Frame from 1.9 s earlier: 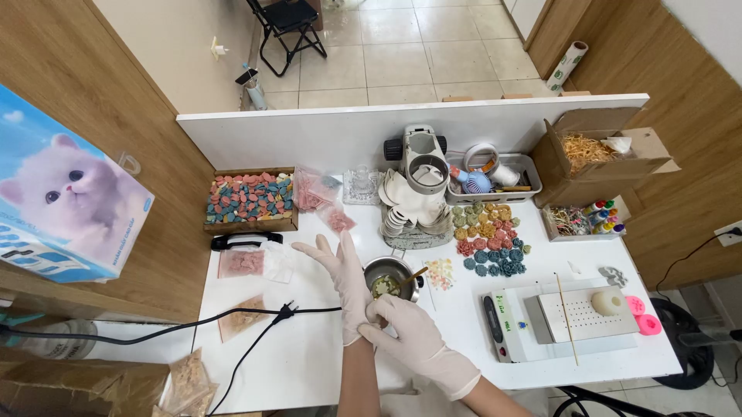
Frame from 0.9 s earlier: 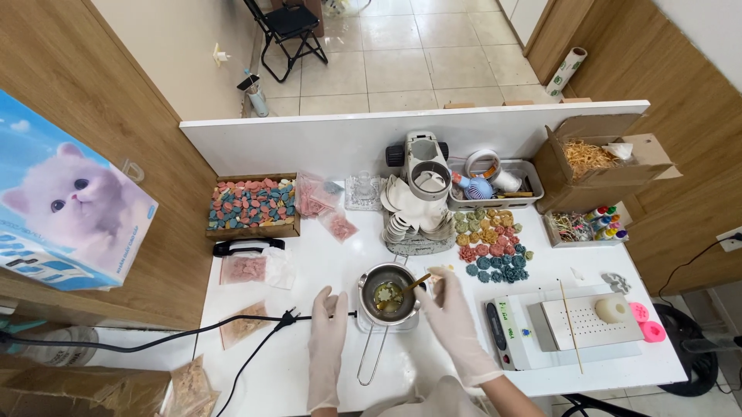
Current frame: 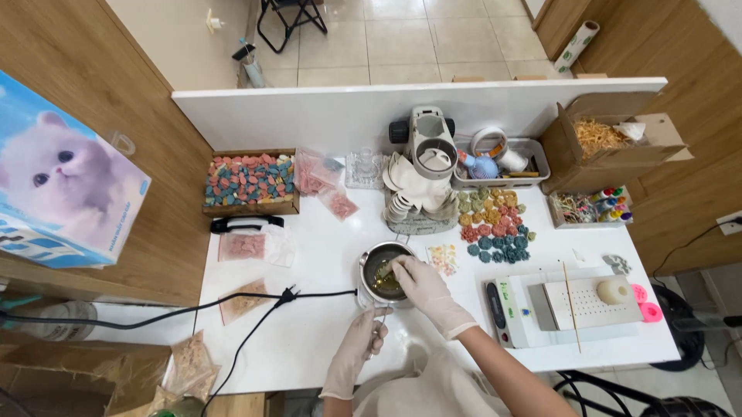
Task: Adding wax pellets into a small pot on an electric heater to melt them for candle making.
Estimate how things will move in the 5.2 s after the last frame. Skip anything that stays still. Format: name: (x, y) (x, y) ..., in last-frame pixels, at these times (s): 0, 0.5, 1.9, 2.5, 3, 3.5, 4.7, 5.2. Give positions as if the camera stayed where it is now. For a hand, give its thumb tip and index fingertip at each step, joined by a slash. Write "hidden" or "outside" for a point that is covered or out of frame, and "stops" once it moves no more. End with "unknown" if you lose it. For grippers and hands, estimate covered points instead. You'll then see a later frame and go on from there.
right hand: (396, 266)/(393, 268) (407, 252)/(405, 258) (420, 256)/(415, 258) (429, 258)/(419, 266) (425, 264)/(417, 274) (426, 265)/(418, 269) (424, 265)/(413, 270) (418, 265)/(412, 267)

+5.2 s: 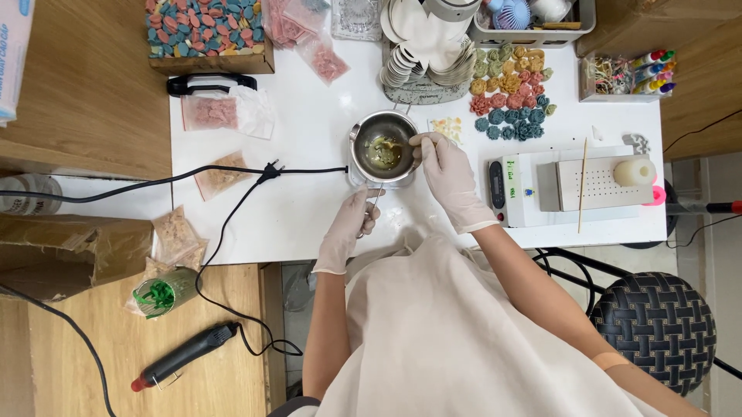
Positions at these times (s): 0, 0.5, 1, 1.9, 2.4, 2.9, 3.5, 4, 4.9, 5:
right hand: (426, 141)/(417, 142) (417, 131)/(410, 134) (414, 133)/(411, 137) (403, 133)/(399, 135) (412, 137)/(407, 144) (410, 132)/(406, 143) (422, 144)/(418, 146) (410, 133)/(403, 139) (412, 136)/(409, 138) (409, 143)/(409, 144)

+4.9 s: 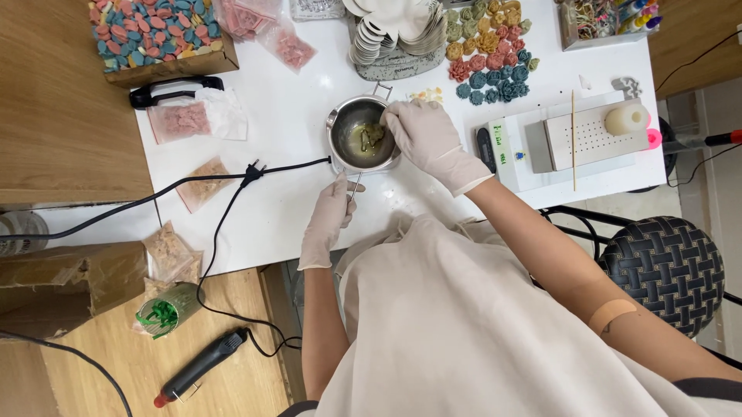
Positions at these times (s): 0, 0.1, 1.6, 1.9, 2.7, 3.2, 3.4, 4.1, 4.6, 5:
right hand: (391, 118)/(389, 120) (389, 126)/(389, 126) (380, 116)/(386, 116) (382, 117)/(385, 119) (375, 129)/(376, 127) (380, 124)/(386, 128) (387, 126)/(387, 130) (400, 143)/(394, 143) (439, 118)/(435, 102) (414, 126)/(414, 107)

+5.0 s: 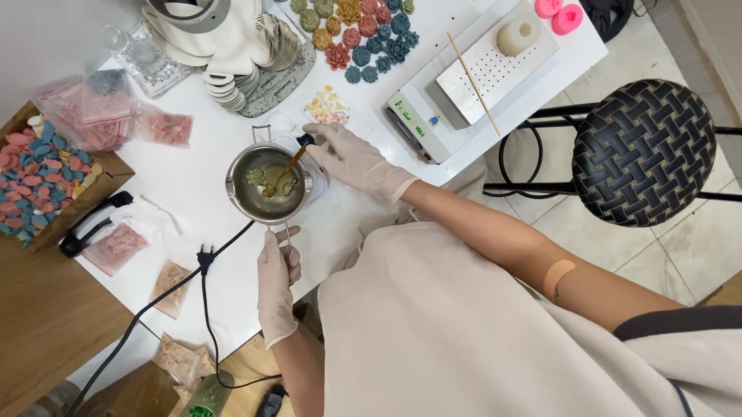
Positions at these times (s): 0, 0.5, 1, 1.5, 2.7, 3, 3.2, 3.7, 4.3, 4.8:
gold stirring spoon: (288, 168) (260, 182) (265, 181) (272, 193) (269, 184) (271, 186) (266, 185) (272, 184) stops
right hand: (314, 153)/(307, 130) (266, 174)/(261, 175) (270, 176)/(266, 176) (262, 174)/(270, 176) (277, 178)/(275, 178) (276, 180)/(278, 180) (273, 174)/(275, 175) (276, 173)/(279, 172) (267, 173)/(273, 171) (264, 175)/(280, 170)

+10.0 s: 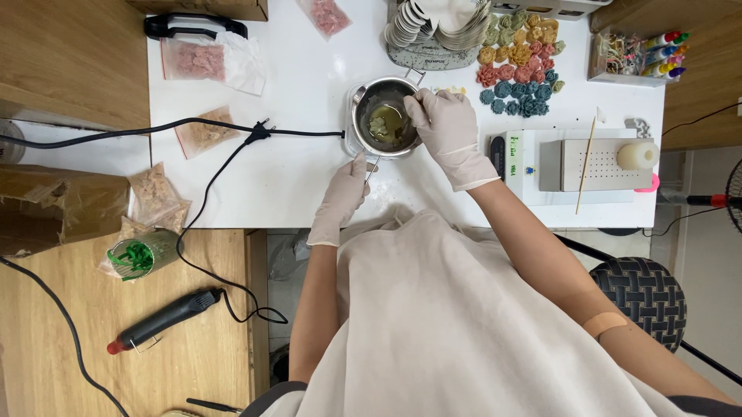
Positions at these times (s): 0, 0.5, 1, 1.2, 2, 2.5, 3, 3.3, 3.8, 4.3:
small steel melting pot with wire handle: (387, 116) (388, 117) (388, 115) (390, 114) (385, 108) (382, 107) (380, 110) (377, 106) (378, 105) (367, 104)
gold stirring spoon: (400, 120) (401, 115) (405, 111) (406, 102) (397, 101) (396, 104) (386, 91) (376, 84) (393, 89) (393, 111)
left hand: (361, 154)/(375, 171) (362, 154)/(376, 173) (362, 154)/(376, 171) (361, 153)/(375, 171) (357, 146)/(371, 165) (355, 146)/(368, 164) (352, 148)/(366, 165) (352, 144)/(364, 164) (352, 145)/(363, 166) (346, 144)/(361, 166)
right hand: (406, 102)/(417, 108) (408, 101)/(416, 106) (417, 99)/(423, 106) (425, 93)/(421, 98) (419, 86)/(411, 95) (411, 94)/(410, 98) (396, 93)/(392, 90) (391, 95)/(386, 91) (416, 95)/(409, 92) (420, 140)/(434, 117)

